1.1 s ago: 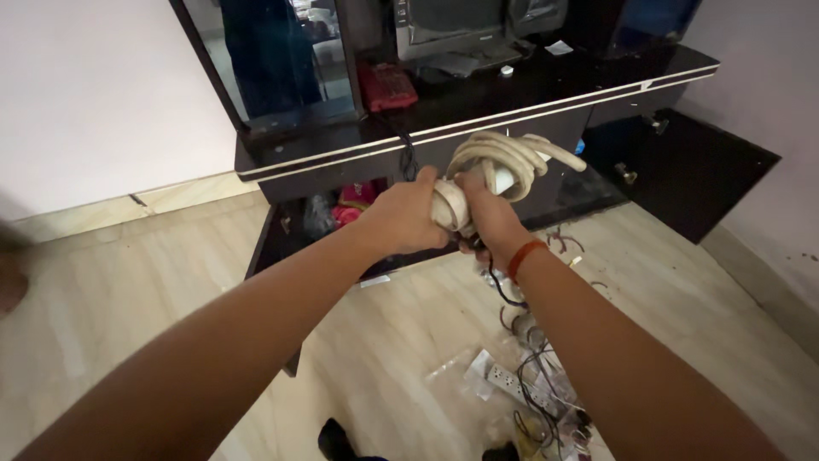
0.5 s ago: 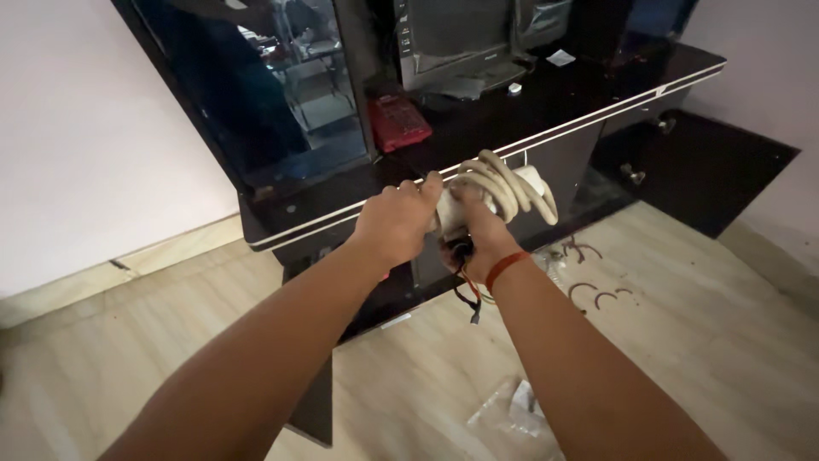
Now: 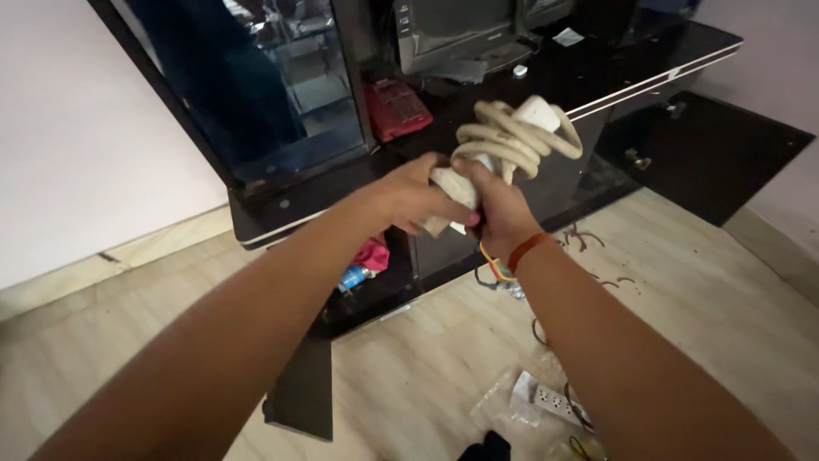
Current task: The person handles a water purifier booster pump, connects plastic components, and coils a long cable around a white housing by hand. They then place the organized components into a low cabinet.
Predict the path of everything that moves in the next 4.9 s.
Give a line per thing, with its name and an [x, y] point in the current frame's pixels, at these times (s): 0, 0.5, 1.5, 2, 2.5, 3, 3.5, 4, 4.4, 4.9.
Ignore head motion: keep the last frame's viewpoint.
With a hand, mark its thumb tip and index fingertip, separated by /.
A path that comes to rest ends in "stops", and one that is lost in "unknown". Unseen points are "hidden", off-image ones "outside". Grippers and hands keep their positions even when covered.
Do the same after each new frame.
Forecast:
white housing with coiled cable and wires: [493, 160] [501, 208] [449, 362] [448, 363] [440, 343] [458, 321] [461, 321] [444, 303] [439, 290] [445, 297]
booster pump with blue label: [354, 277] [354, 277] [354, 277] [354, 277] [354, 277] [354, 277] [354, 277] [354, 277] [354, 277] [412, 346]
left hand: [473, 219]/[453, 173] [512, 266]/[458, 212] [417, 355]/[404, 357] [425, 358]/[409, 370] [456, 345]/[439, 344] [448, 326]/[453, 319] [449, 333]/[452, 325] [429, 317]/[433, 322] [410, 334]/[400, 331] [370, 332]/[362, 337]
right hand: [463, 164]/[457, 172] [480, 207]/[471, 223] [437, 360]/[442, 363] [443, 365]/[445, 363] [441, 336]/[433, 343] [457, 322]/[454, 326] [459, 371]/[476, 313] [433, 335]/[445, 292] [434, 343]/[434, 287] [433, 342]/[440, 298]

